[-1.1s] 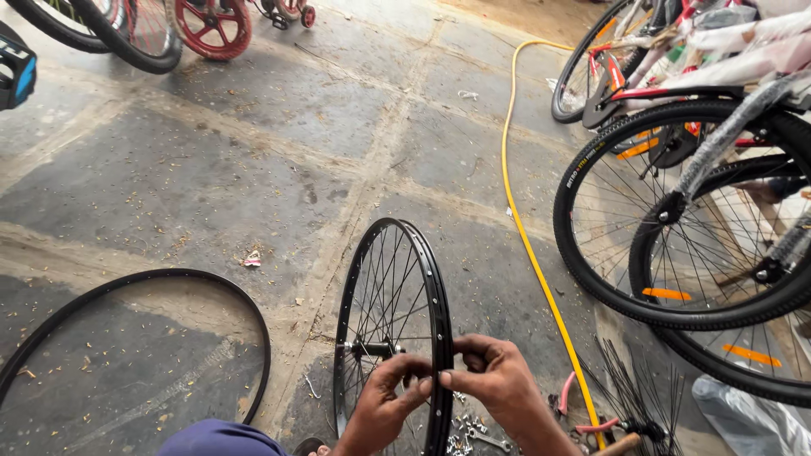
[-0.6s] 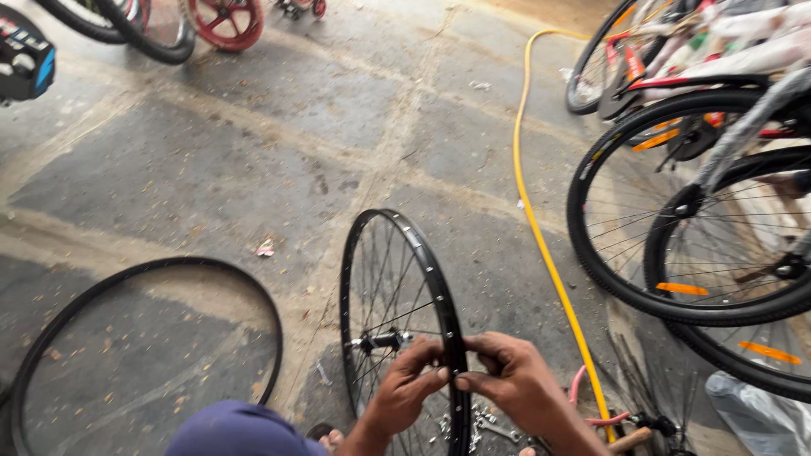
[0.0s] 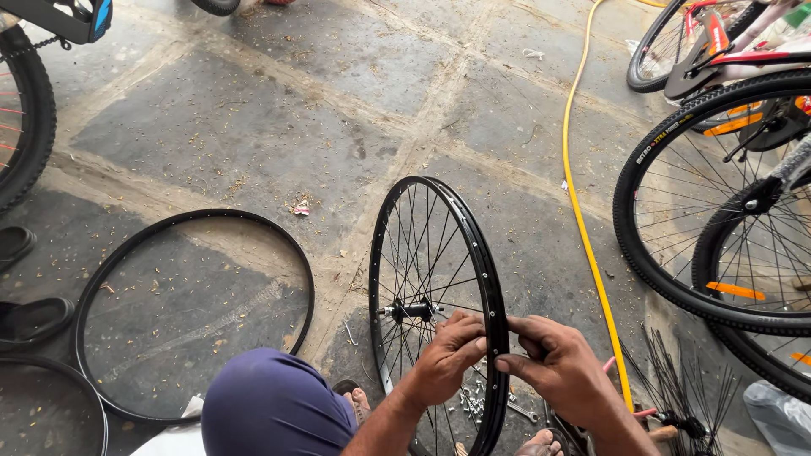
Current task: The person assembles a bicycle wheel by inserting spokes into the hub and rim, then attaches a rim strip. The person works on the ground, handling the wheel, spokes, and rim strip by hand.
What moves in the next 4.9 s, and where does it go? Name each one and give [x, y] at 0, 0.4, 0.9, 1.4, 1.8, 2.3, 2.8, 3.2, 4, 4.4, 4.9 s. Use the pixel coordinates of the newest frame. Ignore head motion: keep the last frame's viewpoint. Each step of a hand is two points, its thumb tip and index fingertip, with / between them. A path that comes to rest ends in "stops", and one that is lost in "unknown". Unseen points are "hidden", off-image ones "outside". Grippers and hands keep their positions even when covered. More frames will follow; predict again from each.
black spoked bicycle wheel without tire: [437, 314] [438, 314] [439, 314] [440, 314] [448, 302] [443, 297] [442, 297] [443, 298] [444, 297] [447, 300] [455, 301]
left hand: [487, 344]/[500, 340] [485, 341]/[495, 343] [486, 342]/[495, 340] [488, 328]/[491, 328] [456, 330]/[452, 330] [483, 342]/[482, 335] [479, 342]/[476, 335] [478, 343]/[475, 336] [480, 342]/[477, 335] [487, 346]/[483, 334] [501, 352]/[494, 335]
right hand: [497, 365]/[497, 323] [494, 361]/[494, 322] [495, 360]/[495, 322] [502, 353]/[502, 316] [520, 316]/[520, 286] [524, 335]/[519, 326] [535, 385]/[527, 378] [528, 382]/[525, 378] [501, 368]/[506, 359] [514, 305]/[514, 314] [501, 282]/[512, 289]

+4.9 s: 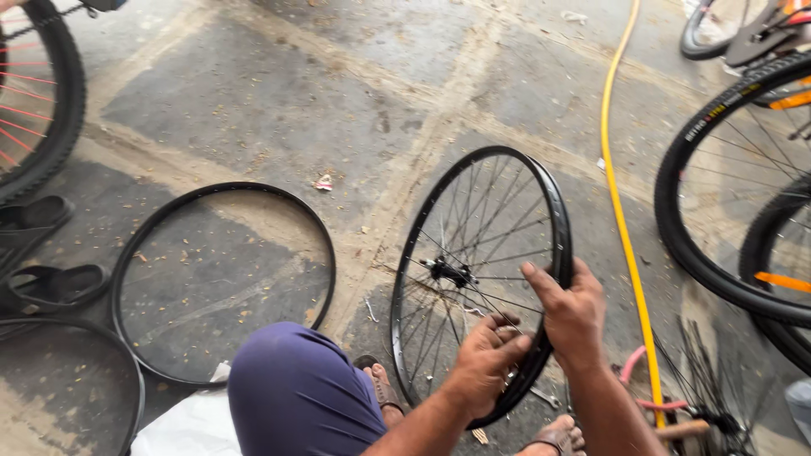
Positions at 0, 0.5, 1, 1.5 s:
left hand: [525, 337]/[518, 319] [525, 332]/[517, 319] [546, 365]/[544, 351] [550, 364]/[546, 361]
right hand: [529, 265]/[541, 273] [527, 264]/[540, 273] [532, 290]/[547, 295] [533, 294]/[547, 297]

